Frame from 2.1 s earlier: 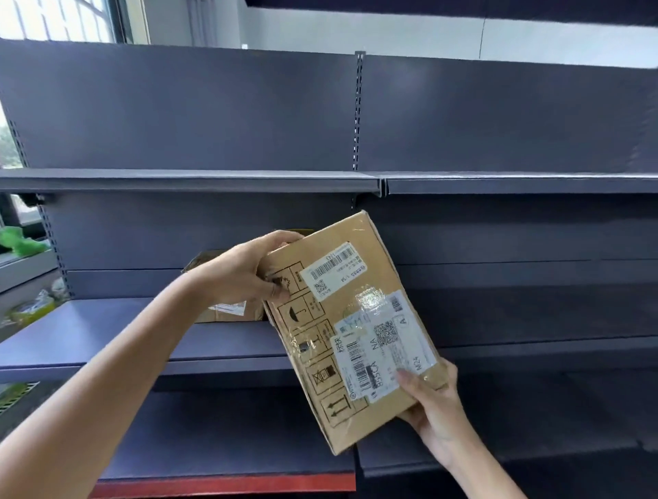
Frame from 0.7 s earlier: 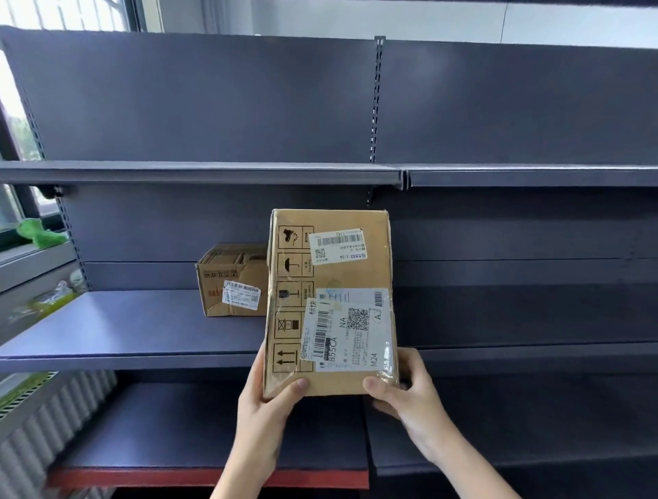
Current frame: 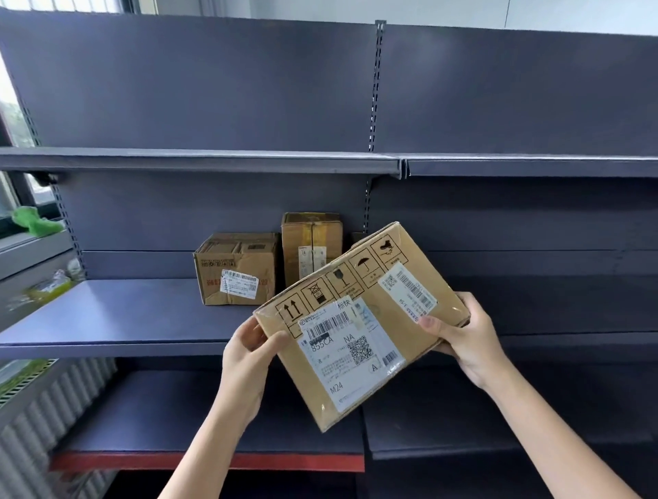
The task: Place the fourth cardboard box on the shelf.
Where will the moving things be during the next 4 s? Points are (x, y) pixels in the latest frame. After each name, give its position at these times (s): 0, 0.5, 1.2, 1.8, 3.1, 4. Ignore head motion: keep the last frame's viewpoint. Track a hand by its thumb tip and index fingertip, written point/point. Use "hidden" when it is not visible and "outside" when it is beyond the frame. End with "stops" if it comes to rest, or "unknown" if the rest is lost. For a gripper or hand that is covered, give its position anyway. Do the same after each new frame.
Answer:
large cardboard box with handling symbols: (360, 321) (354, 314) (341, 341) (423, 325) (488, 316) (444, 289)
left hand: (286, 336)/(284, 312) (284, 309)/(280, 251) (273, 335)/(251, 266) (389, 319)/(368, 252) (491, 329)/(459, 262) (445, 305)/(419, 256)
right hand: (420, 324)/(433, 297) (418, 353)/(433, 299) (385, 379)/(404, 308) (510, 366)/(526, 305) (572, 352)/(585, 303) (504, 318)/(522, 283)

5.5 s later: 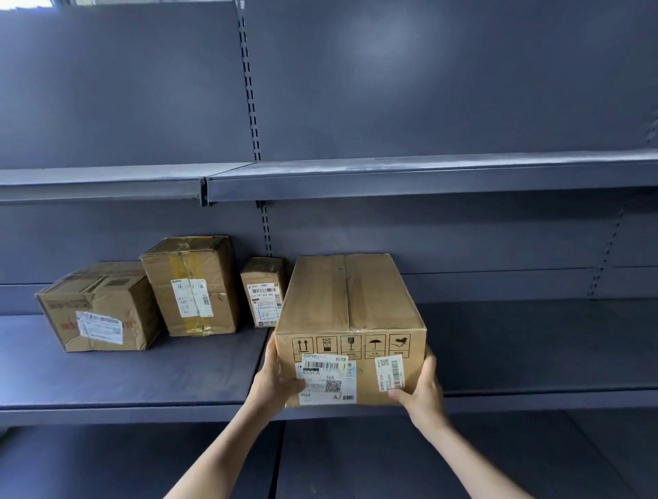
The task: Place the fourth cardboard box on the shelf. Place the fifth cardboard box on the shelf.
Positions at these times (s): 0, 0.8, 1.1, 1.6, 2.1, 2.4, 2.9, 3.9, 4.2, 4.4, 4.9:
large cardboard box with handling symbols: (350, 331) (378, 325) stops
crumpled taped cardboard box: hidden outside outside outside outside outside outside (58, 493) outside outside outside
left hand: (302, 386)/(286, 331) outside outside outside outside outside outside outside outside outside outside
right hand: (390, 394)/(415, 350) outside outside outside outside outside outside outside outside (11, 395)/outside (31, 399)/outside

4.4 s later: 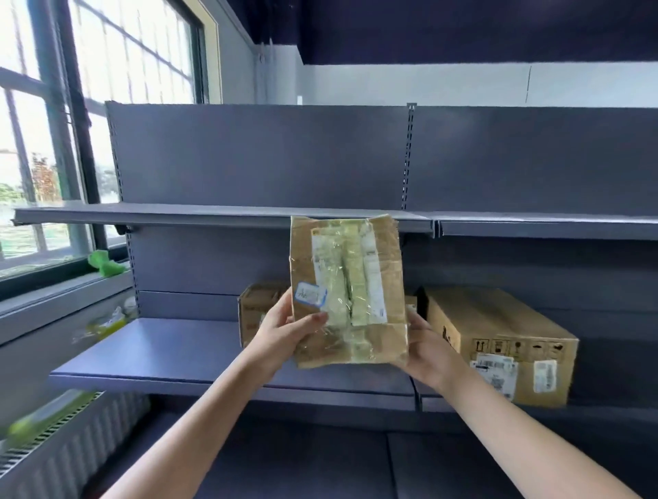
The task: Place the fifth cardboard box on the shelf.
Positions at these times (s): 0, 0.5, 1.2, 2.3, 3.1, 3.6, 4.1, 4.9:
crumpled taped cardboard box: (347, 291) (349, 308) (325, 397) (310, 431) (234, 355) (232, 352) (237, 337) (251, 312)
left hand: (330, 317)/(326, 295) (328, 327)/(328, 306) (305, 410)/(308, 396) (296, 452)/(291, 429) (215, 370)/(210, 348) (171, 343)/(211, 297) (198, 367)/(211, 336) (224, 325)/(222, 286)
right hand: (383, 339)/(374, 300) (376, 346)/(369, 323) (350, 416)/(345, 404) (337, 463)/(330, 449) (254, 378)/(253, 368) (273, 331)/(262, 325) (277, 292)/(271, 293) (277, 329)/(295, 293)

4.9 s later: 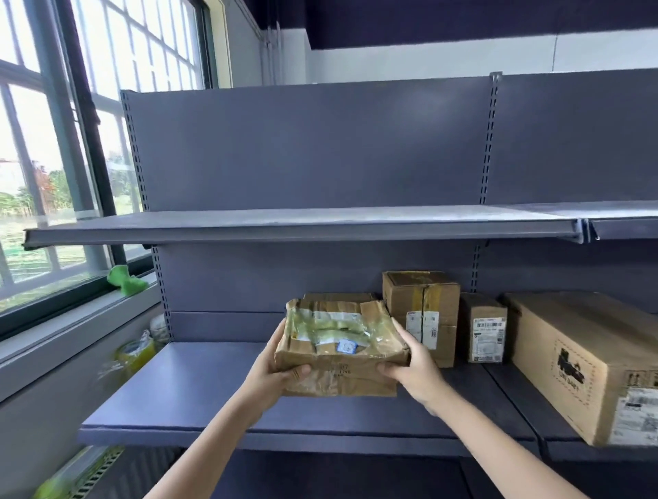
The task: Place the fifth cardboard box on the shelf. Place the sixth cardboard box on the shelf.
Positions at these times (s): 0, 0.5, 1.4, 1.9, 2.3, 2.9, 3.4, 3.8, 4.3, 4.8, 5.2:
crumpled taped cardboard box: (339, 348) (340, 285) (338, 286) (333, 291) stops
left hand: (312, 371)/(301, 316) (319, 304)/(317, 273) (318, 300)/(316, 278) (309, 321)/(287, 297) (298, 387)/(293, 364) outside outside outside outside outside outside
right hand: (374, 368)/(386, 317) (367, 296)/(376, 269) (367, 295)/(374, 289) (376, 316)/(388, 304) (409, 406)/(418, 385) outside outside outside outside outside outside

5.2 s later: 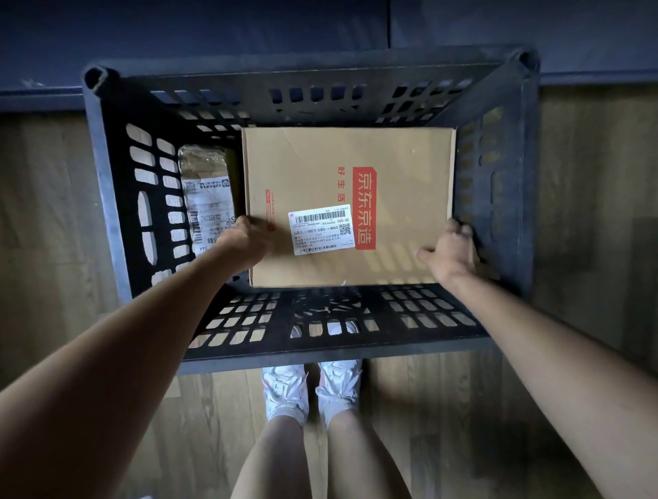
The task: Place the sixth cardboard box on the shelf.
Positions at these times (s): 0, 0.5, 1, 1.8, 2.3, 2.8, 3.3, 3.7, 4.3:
flat cardboard box with red logo: (350, 206) (348, 208) (337, 202) hidden hidden hidden hidden hidden hidden
left hand: (263, 243)/(255, 226) (272, 243)/(266, 226) (246, 251)/(227, 223) unknown
right hand: (416, 247)/(449, 227) (403, 231)/(451, 224) (416, 224)/(462, 218) unknown

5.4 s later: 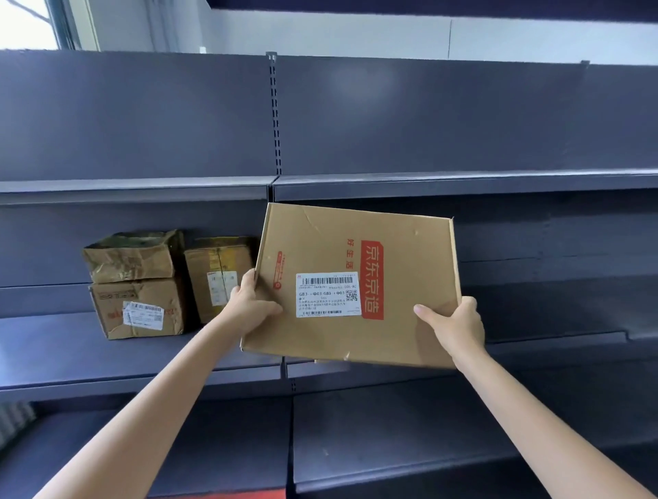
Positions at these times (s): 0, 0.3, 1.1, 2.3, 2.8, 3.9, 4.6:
flat cardboard box with red logo: (355, 286) (364, 287) (377, 285) (358, 268) (352, 268) (363, 255) (364, 254)
left hand: (279, 305)/(259, 270) (288, 297)/(272, 265) (319, 238)/(318, 229) (341, 296)/(323, 252) (301, 291)/(294, 247) (318, 270)/(315, 237) (321, 274)/(301, 239)
right hand: (415, 304)/(450, 305) (431, 302)/(461, 302) (427, 286)/(448, 279) (336, 297)/(366, 251) (378, 285)/(406, 244) (402, 269)/(411, 235) (402, 275)/(420, 231)

